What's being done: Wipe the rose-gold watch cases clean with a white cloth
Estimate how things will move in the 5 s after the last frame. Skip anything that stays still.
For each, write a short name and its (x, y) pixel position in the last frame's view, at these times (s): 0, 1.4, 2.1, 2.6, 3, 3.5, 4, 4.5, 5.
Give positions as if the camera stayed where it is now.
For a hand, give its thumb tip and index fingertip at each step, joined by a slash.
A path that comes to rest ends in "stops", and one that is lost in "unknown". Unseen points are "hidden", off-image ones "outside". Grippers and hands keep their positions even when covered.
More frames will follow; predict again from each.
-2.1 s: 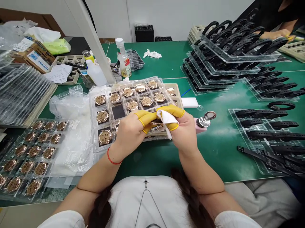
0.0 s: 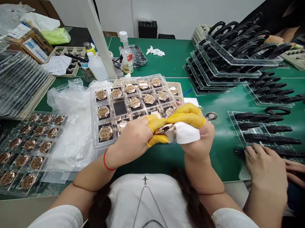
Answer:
white cloth: (186, 133) (167, 134) (175, 142) (177, 141) (189, 113) (170, 133) (167, 135) (166, 137) (175, 131)
rose-gold watch case: (166, 129) (157, 124) (157, 125) (159, 128) (155, 120) (155, 120) (156, 116) (159, 117) (163, 120)
left hand: (169, 140)/(164, 128) (157, 122)/(161, 120) (154, 130)/(160, 124) (165, 140)/(165, 129) (151, 120)/(158, 117) (152, 116)/(159, 109) (154, 119)/(153, 105) (157, 112)/(161, 109) (159, 127)/(166, 118)
right hand: (173, 126)/(169, 123) (158, 128)/(156, 123) (159, 143)/(159, 135) (169, 135)/(166, 128) (186, 110)/(182, 106) (156, 133)/(154, 129) (153, 132)/(153, 128) (153, 129)/(155, 125) (162, 128)/(165, 114)

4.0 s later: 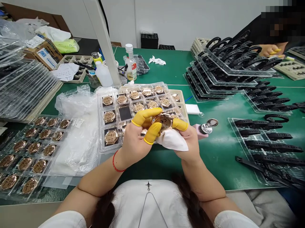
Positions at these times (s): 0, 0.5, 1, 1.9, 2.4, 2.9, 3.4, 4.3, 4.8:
white cloth: (173, 140) (172, 141) (180, 136) (170, 138) (195, 114) (205, 112) (212, 107) (188, 142) (177, 153)
rose-gold watch case: (163, 122) (165, 123) (170, 126) (166, 129) (113, 106) (122, 111) (122, 112) stops
rose-gold watch case: (138, 108) (138, 108) (138, 108) (138, 108) (138, 108) (138, 108) (138, 109) (164, 129) (162, 138)
left hand: (161, 124)/(160, 112) (163, 118)/(166, 115) (165, 132)/(171, 124) (164, 140)/(177, 122) (118, 108)/(119, 105) (123, 111)/(124, 109) (135, 112)/(135, 110) (160, 128)/(158, 128) (160, 135)/(167, 132)
right hand: (160, 137)/(160, 133) (158, 134)/(161, 130) (168, 133)/(169, 120) (160, 136)/(157, 121) (188, 110)/(187, 104) (201, 108)/(199, 101) (209, 103)/(210, 96) (174, 135)/(176, 122) (161, 145)/(163, 136)

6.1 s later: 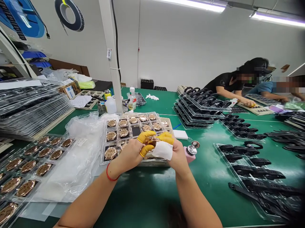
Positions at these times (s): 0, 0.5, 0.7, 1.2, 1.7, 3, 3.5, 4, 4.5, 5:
white cloth: (163, 151) (159, 150) (169, 150) (163, 149) (160, 156) (165, 154) (166, 142) (164, 147) (161, 150) (169, 150)
rose-gold watch case: (152, 141) (150, 147) (154, 149) (150, 143) (145, 148) (154, 147) (159, 147) (153, 143) (150, 140) (152, 145)
left hand: (152, 145)/(155, 139) (149, 145)/(156, 141) (151, 146)/(155, 143) (152, 142)/(154, 139) (150, 145)/(155, 145) (152, 148)/(157, 144) (159, 150)/(162, 149) (153, 140)/(154, 140) (150, 138)/(150, 141) (156, 145)/(157, 145)
right hand: (152, 148)/(152, 142) (152, 146)/(152, 136) (157, 146)/(152, 142) (154, 146)/(155, 142) (153, 157)/(152, 146) (160, 147)/(150, 143) (161, 137)/(158, 138) (155, 145)/(154, 142) (154, 146)/(152, 146) (162, 143)/(155, 141)

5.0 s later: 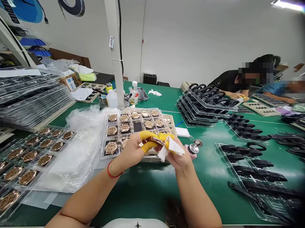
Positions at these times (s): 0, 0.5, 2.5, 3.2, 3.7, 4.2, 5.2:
white cloth: (173, 148) (168, 154) (167, 138) (162, 141) (161, 149) (164, 138) (175, 144)
rose-gold watch case: (154, 142) (154, 143) (155, 138) (152, 136) (151, 138) (154, 139) (149, 135)
left hand: (159, 142)/(160, 142) (161, 147)/(162, 142) (165, 150)/(161, 145) (155, 140)/(158, 129) (151, 146)/(153, 143) (160, 146)/(162, 129) (153, 134)/(156, 127)
right hand: (166, 141)/(158, 138) (158, 150)/(162, 139) (159, 132)/(155, 131) (152, 138)/(156, 130) (149, 146)/(150, 140) (155, 133)/(157, 134) (167, 139)/(166, 137)

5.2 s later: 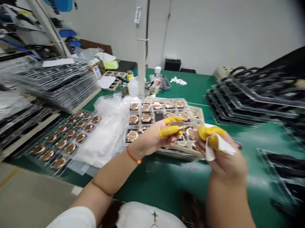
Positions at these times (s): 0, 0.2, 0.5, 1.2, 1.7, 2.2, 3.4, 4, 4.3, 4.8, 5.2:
white cloth: (219, 146) (202, 148) (208, 150) (190, 152) (218, 137) hidden (191, 150) (200, 158) (198, 154) (204, 157) (202, 169)
rose-gold watch case: (180, 129) (186, 130) (186, 137) (176, 138) (161, 111) hidden (165, 115) stops
rose-gold watch case: (172, 116) (172, 116) (172, 116) (172, 116) (172, 116) (174, 114) (173, 141) (178, 138) (177, 141) (181, 146) (178, 154)
left hand: (187, 129)/(188, 120) (193, 140)/(189, 122) (189, 149)/(193, 125) (183, 129)/(184, 124) (165, 113)/(163, 114) (173, 119)/(175, 116) (172, 137)/(169, 142) (179, 141)/(180, 137) (175, 145)/(181, 141) (177, 142)/(185, 142) (176, 149)/(186, 149)
right hand: (207, 137)/(203, 134) (190, 139)/(190, 138) (194, 140)/(188, 141) (181, 149)/(183, 144) (214, 127)/(205, 122) unknown

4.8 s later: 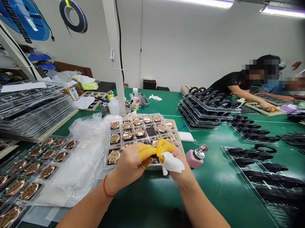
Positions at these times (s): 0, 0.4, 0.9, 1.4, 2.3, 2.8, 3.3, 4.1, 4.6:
white cloth: (172, 163) (172, 175) (171, 173) (170, 171) (163, 171) (176, 170) (170, 173) (168, 171) (167, 166)
rose-gold watch case: (155, 158) (153, 166) (155, 157) (157, 154) (154, 152) (157, 156) (156, 163) (157, 162) (153, 154)
left hand: (151, 155)/(158, 154) (150, 162)/(158, 160) (155, 161)/(159, 152) (158, 156)/(160, 154) (154, 155)/(154, 148) (153, 155)/(155, 153) (152, 160)/(156, 157) (153, 160)/(158, 162) (153, 160)/(156, 154)
right hand: (159, 157)/(155, 155) (156, 175)/(153, 165) (159, 162)/(158, 153) (162, 157)/(156, 148) (155, 160)/(155, 148) (162, 159)/(161, 149) (155, 169)/(157, 164) (156, 168)/(158, 159) (159, 158)/(158, 150)

